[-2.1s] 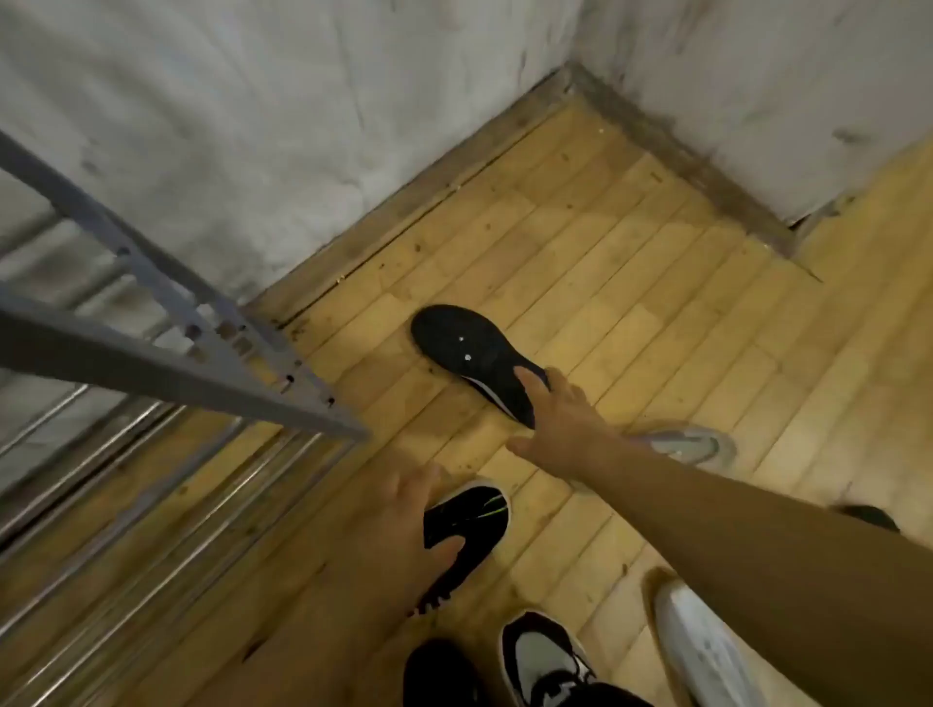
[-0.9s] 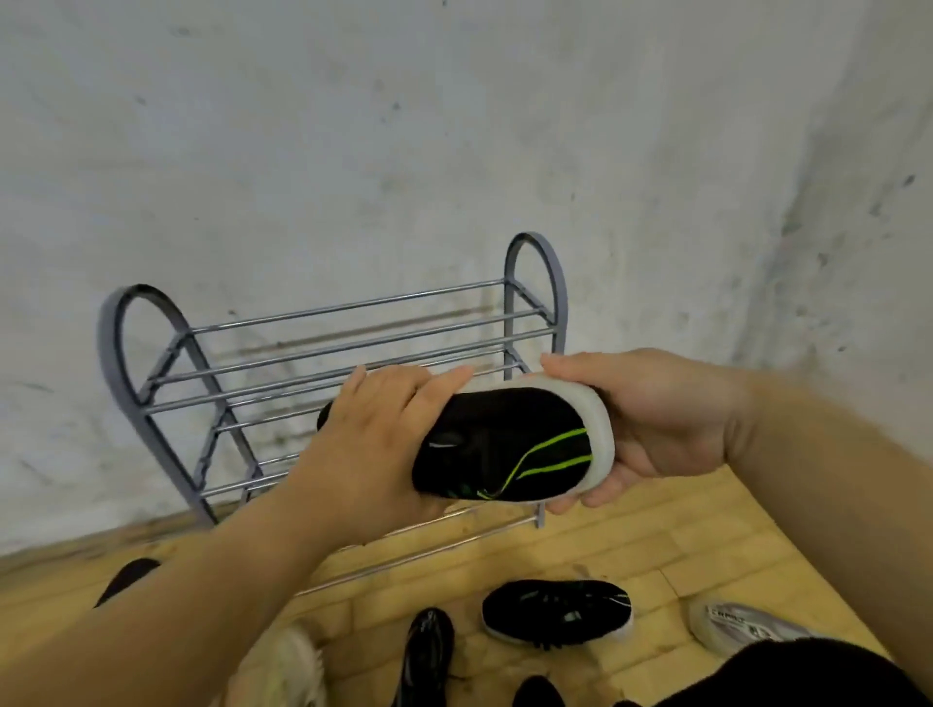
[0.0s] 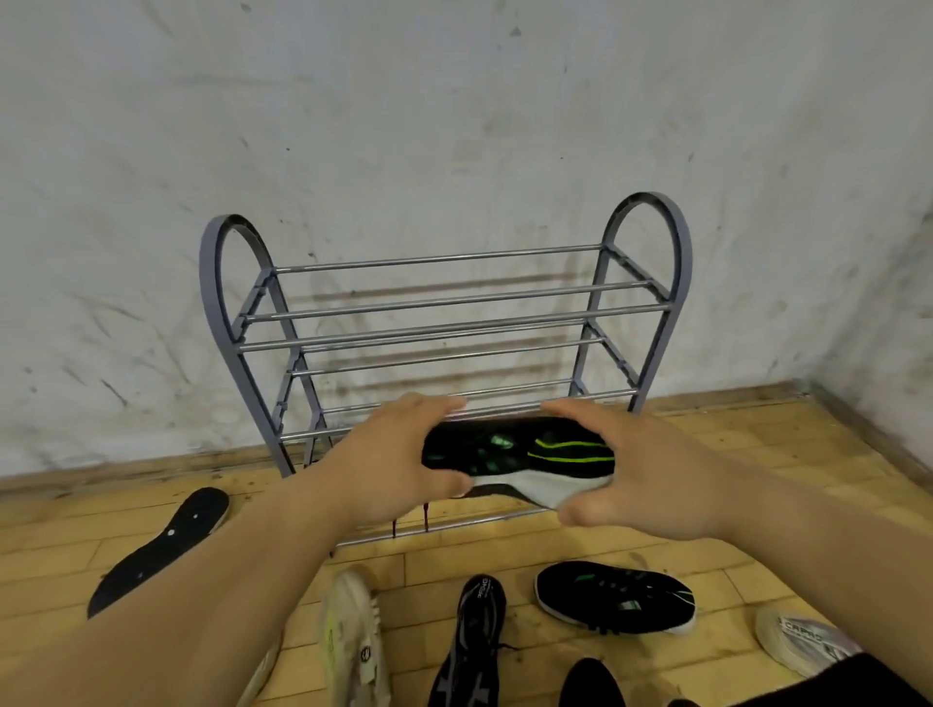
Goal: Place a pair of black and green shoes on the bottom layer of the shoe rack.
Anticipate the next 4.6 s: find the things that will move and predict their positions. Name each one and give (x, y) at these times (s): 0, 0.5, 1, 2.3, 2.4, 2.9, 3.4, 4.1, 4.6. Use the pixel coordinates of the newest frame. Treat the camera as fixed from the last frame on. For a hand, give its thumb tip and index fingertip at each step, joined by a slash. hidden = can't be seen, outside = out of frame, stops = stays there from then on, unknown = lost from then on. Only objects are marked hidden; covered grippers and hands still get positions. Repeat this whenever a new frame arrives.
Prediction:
black and green sneaker: (474, 456) (494, 480) (441, 540) (441, 513) (439, 497) (438, 413) (426, 412) (421, 412) (451, 569)
black and green sneaker: (614, 598) (614, 598) (596, 601) (619, 457) (609, 450) (528, 416) (504, 407) (502, 404) (625, 519)
left hand: (475, 481)/(471, 394) (499, 482)/(472, 421) (445, 565)/(452, 491) (438, 514)/(444, 449) (431, 502)/(436, 434) (434, 407)/(424, 363) (433, 396)/(408, 374) (436, 455)/(422, 408) (412, 611)/(443, 538)
right hand: (562, 521)/(536, 398) (568, 576)/(535, 446) (589, 626)/(563, 549) (596, 466)/(599, 403) (581, 451)/(596, 403) (535, 403)/(551, 371) (519, 402)/(522, 372) (531, 434)/(521, 392) (700, 538)/(643, 491)

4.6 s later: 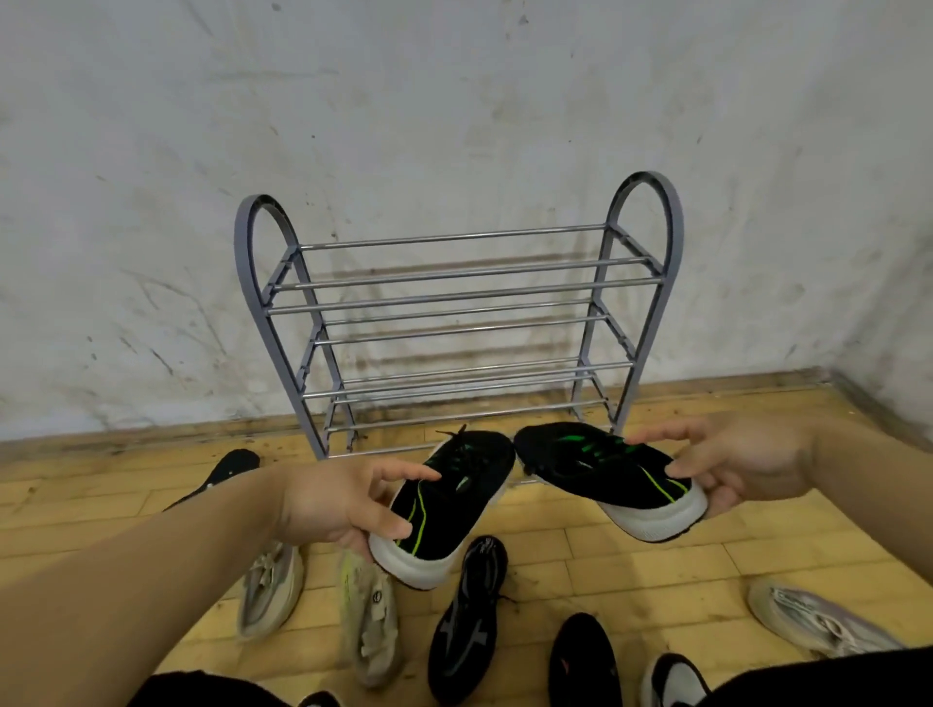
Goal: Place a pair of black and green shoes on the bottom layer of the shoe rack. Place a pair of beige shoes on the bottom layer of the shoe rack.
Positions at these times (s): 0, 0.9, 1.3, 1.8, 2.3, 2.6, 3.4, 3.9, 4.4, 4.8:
black and green sneaker: (445, 503) (372, 511) (368, 469) (368, 467) (363, 479) stops
black and green sneaker: (609, 474) (454, 503) (415, 461) (412, 457) (406, 471) stops
beige sneaker with black badge: (370, 609) (370, 609) (370, 609) (370, 609) (370, 609) (365, 596) (135, 544) outside outside outside
left hand: (409, 534)/(441, 480) (357, 559)/(368, 506) (370, 501)/(360, 467) (365, 516)/(358, 478) (358, 513)/(346, 486) (360, 620)/(347, 581) (120, 592)/(125, 558) outside outside outside
right hand: (669, 484)/(626, 447) (486, 530)/(473, 493) (435, 488)/(433, 460) (410, 500)/(433, 465) (409, 518)/(422, 473) (379, 594)/(382, 558) (122, 536)/(115, 508) outside outside outside

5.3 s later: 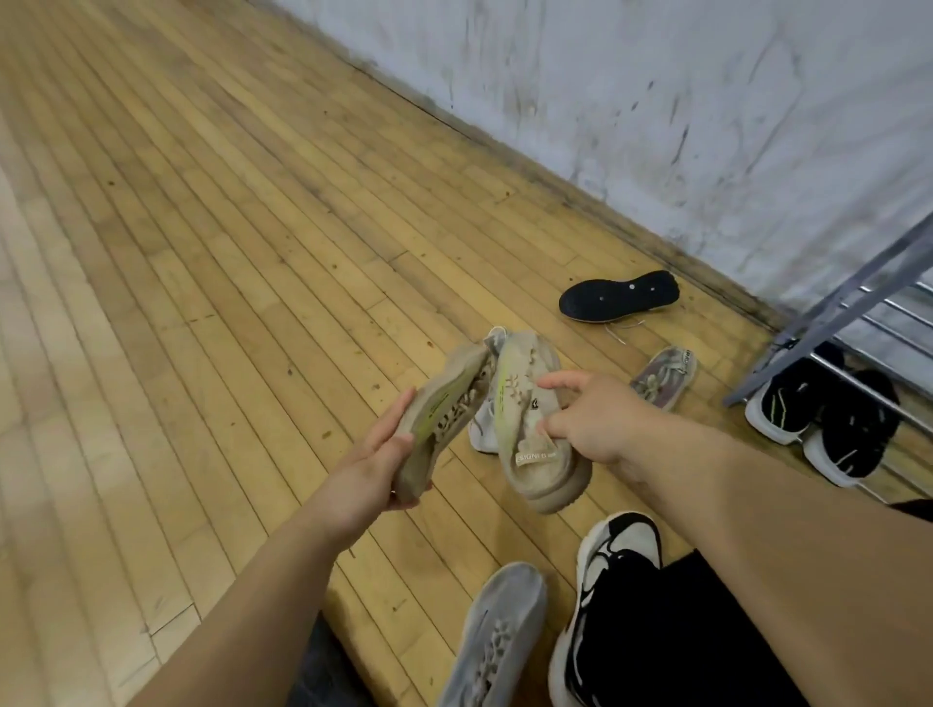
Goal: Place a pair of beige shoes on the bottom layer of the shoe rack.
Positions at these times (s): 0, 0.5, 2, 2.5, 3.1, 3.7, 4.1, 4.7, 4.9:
beige sneaker with black badge: (536, 421) outside outside outside outside outside outside outside outside
beige laced sneaker: (442, 418) outside outside outside outside outside outside outside outside
left hand: (413, 425)/(414, 381) (915, 206)/outside outside outside outside outside outside outside outside
right hand: (538, 423)/(533, 375) outside outside outside outside outside outside outside outside

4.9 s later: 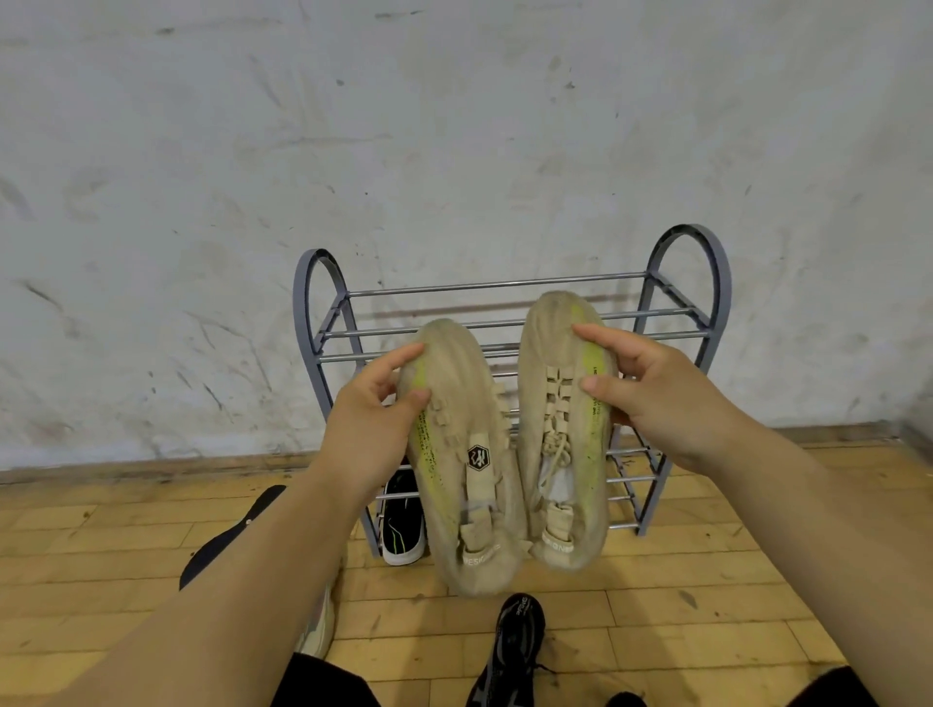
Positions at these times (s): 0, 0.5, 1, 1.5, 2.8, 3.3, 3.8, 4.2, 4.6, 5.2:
beige sneaker with black badge: (462, 458) (482, 434) (460, 378) (468, 396) (465, 378) (464, 377) (465, 371) (477, 384) (450, 503) (419, 538)
beige laced sneaker: (564, 430) (568, 404) (532, 365) (533, 383) (533, 380) (532, 381) (538, 374) (555, 386) (626, 500) (549, 540)
left hand: (423, 382)/(426, 338) (456, 402)/(449, 313) (444, 350)/(420, 307) (448, 359)/(435, 329) (448, 376)/(433, 337) (462, 420)/(455, 339) (456, 384)/(439, 346) (470, 419)/(455, 356) (411, 533)/(441, 459) (393, 552)/(418, 498)
right hand: (583, 379)/(572, 323) (585, 339)/(589, 295) (550, 341)/(558, 297) (555, 349)/(557, 314) (549, 350)/(555, 322) (550, 352)/(547, 320) (549, 370)/(550, 329) (577, 404)/(565, 346) (664, 495)/(609, 453) (563, 553)/(543, 501)

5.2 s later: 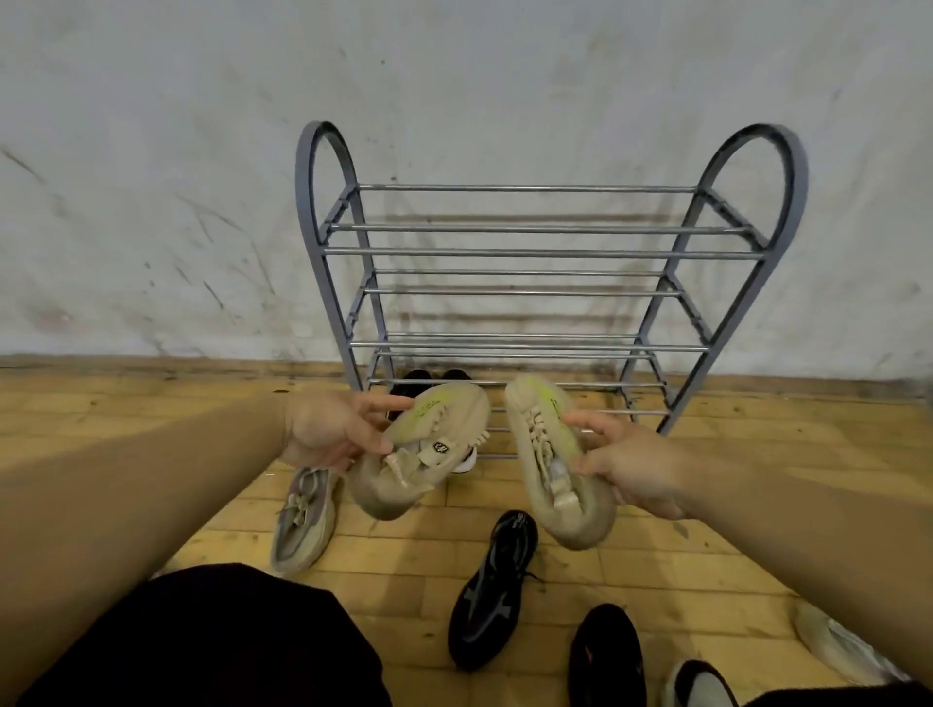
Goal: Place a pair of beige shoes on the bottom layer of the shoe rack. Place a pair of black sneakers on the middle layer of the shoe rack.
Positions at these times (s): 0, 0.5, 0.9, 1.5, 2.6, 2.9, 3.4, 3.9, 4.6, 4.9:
beige sneaker with black badge: (423, 446) (401, 382) (395, 384) (397, 367) stops
beige laced sneaker: (557, 459) (453, 378) (449, 375) (442, 367) stops
black sneaker with grey pattern: (493, 589) (493, 589) (493, 589) (493, 589) (483, 597) (449, 589) (311, 499) outside outside outside
left hand: (396, 455)/(424, 406) (389, 402)/(381, 365) (407, 431)/(380, 387) (398, 410)/(379, 382) (458, 641)/(446, 581) (414, 606)/(397, 545) (276, 565)/(236, 493) outside outside outside
right hand: (571, 472)/(555, 421) (466, 395)/(459, 364) (433, 413)/(456, 369) (425, 402)/(447, 366) (490, 513)/(503, 498) (483, 525)/(486, 522) (337, 420)/(336, 434) outside outside outside

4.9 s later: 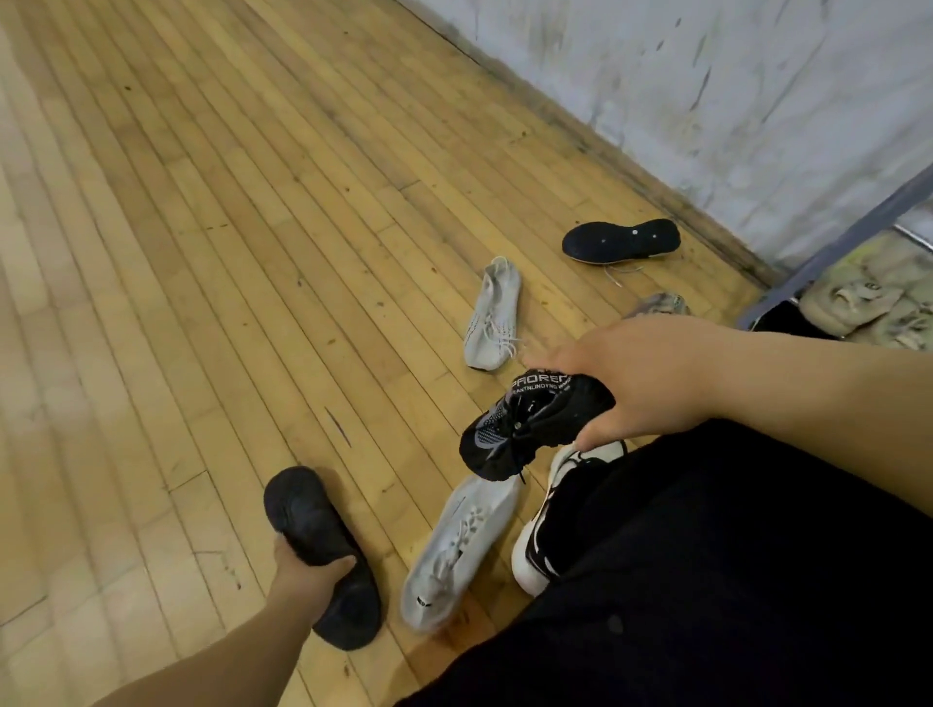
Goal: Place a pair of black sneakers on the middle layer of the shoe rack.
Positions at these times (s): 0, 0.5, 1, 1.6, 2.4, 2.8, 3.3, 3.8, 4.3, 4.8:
black sneaker with grey pattern: (535, 418) (541, 408) (660, 281) hidden outside outside outside hidden hidden outside
black shoe with red heel stripe: (322, 555) (395, 471) (444, 480) hidden hidden hidden hidden hidden hidden hidden
left hand: (356, 564)/(284, 534) (457, 472)/(407, 420) (612, 379)/(585, 293) unknown
right hand: (567, 442)/(520, 361) (576, 433)/(531, 348) (660, 314)/(640, 208) unknown

